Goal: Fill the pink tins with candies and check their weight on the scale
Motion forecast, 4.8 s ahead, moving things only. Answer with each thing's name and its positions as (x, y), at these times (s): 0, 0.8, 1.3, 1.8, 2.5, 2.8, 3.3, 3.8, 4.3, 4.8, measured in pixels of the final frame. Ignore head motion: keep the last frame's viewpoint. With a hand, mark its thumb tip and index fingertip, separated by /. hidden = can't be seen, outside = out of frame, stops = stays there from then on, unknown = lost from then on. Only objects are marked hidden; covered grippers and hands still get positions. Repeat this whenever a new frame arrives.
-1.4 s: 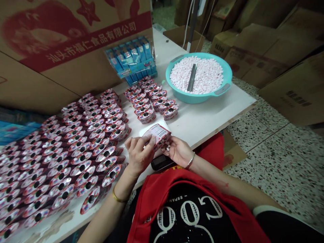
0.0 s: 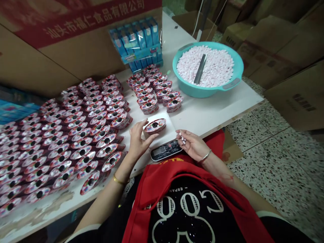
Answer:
pink oval candy tin: (154, 126) (153, 129) (153, 129) (153, 129) (153, 129) (153, 129) (158, 126) (179, 109) (176, 110) (176, 110)
pink oval candy tin: (120, 121) (120, 121) (120, 121) (120, 121) (120, 121) (120, 121) (120, 121) (120, 121) (125, 121) (144, 131)
left hand: (156, 134)/(148, 120) (144, 153)/(143, 147) (143, 153)/(143, 147) (144, 153)/(144, 148) (143, 153)/(144, 147) (143, 152)/(143, 146) (161, 131)/(157, 119) (179, 114)/(175, 104) (126, 123)/(125, 123) (146, 136)/(143, 126)
right hand: (179, 131)/(179, 131) (164, 125)/(165, 125) (159, 121)/(155, 118) (161, 118)/(167, 123) (146, 122)/(152, 127) (158, 113)/(158, 117) (194, 119)/(191, 124) (194, 122)/(190, 125) (184, 123)/(182, 127) (161, 129)/(163, 133)

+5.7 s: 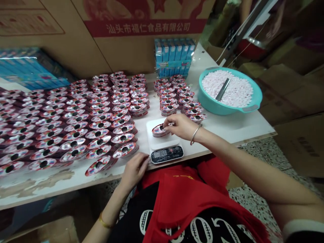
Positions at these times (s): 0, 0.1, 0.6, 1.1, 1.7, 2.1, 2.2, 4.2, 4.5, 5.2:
pink oval candy tin: (161, 130) (161, 130) (161, 130) (161, 130) (161, 130) (179, 123) (191, 122) (201, 124) stops
left hand: (149, 159)/(150, 158) (149, 159)/(151, 158) (149, 158)/(151, 157) (149, 157)/(150, 156) (149, 157)/(151, 156) (180, 128)/(180, 118) (191, 127)/(191, 118) (145, 154)/(145, 149) (149, 145)/(149, 139) (160, 128)/(161, 127)
right hand: (165, 127)/(164, 129) (163, 128)/(161, 128) (163, 127)/(160, 127) (176, 122)/(178, 120) (165, 119)/(163, 115) (198, 135)/(197, 135) (200, 138)/(198, 138) (222, 97)/(232, 97) unknown

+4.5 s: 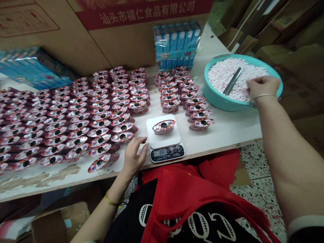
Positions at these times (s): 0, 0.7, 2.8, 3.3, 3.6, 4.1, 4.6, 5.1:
pink oval candy tin: (138, 106) (138, 106) (161, 117) (164, 127) stops
left hand: (147, 145)/(147, 139) (158, 127)/(159, 127) (159, 120)/(157, 119) (160, 133)/(158, 123) (143, 149)/(143, 144) (146, 146)/(146, 143) (148, 141)/(148, 135) (148, 139)/(150, 129)

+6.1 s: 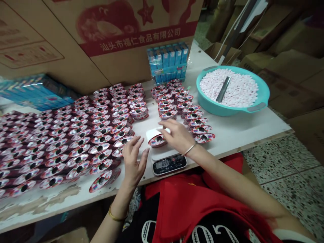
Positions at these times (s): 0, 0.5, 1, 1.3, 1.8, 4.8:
pink oval candy tin: (139, 113) (139, 113) (139, 113) (139, 113) (139, 113) (145, 105)
left hand: (147, 149)/(145, 138) (144, 160)/(144, 152) (145, 161)/(145, 154) (145, 163)/(145, 156) (145, 163)/(145, 157) (140, 108)/(140, 105)
right hand: (161, 126)/(158, 122) (222, 97)/(230, 96) unknown

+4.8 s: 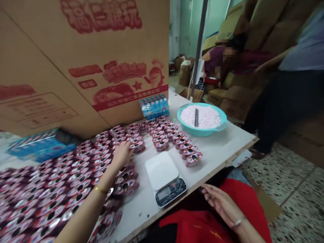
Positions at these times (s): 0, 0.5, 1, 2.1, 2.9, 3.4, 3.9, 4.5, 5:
pink oval candy tin: (137, 145) (143, 161) (150, 181) (153, 175) (156, 171) (156, 171) (156, 171) (156, 170) (143, 153)

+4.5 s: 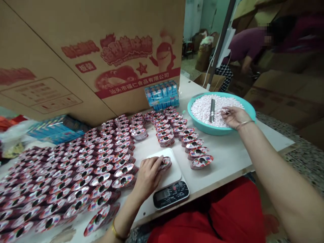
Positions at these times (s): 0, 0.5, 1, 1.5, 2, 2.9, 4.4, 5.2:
pink oval candy tin: (163, 164) (152, 142) stops
pink oval candy tin: (140, 134) (140, 134) (138, 131) (162, 163) (162, 163) (162, 163) (162, 163) (143, 131)
left hand: (161, 168)/(162, 155) (152, 142)/(151, 134) (137, 133)/(137, 133) (166, 166)/(163, 160) (147, 203)/(148, 198) (145, 205)/(146, 199) (158, 181)/(153, 165) (143, 134)/(143, 128)
right hand: (225, 109)/(225, 108) (221, 112)/(224, 109) (214, 119)/(216, 117) (228, 108)/(228, 109) (209, 114)/(211, 114) (160, 163)/(157, 164) (182, 189)/(179, 192) (194, 188)/(191, 192)

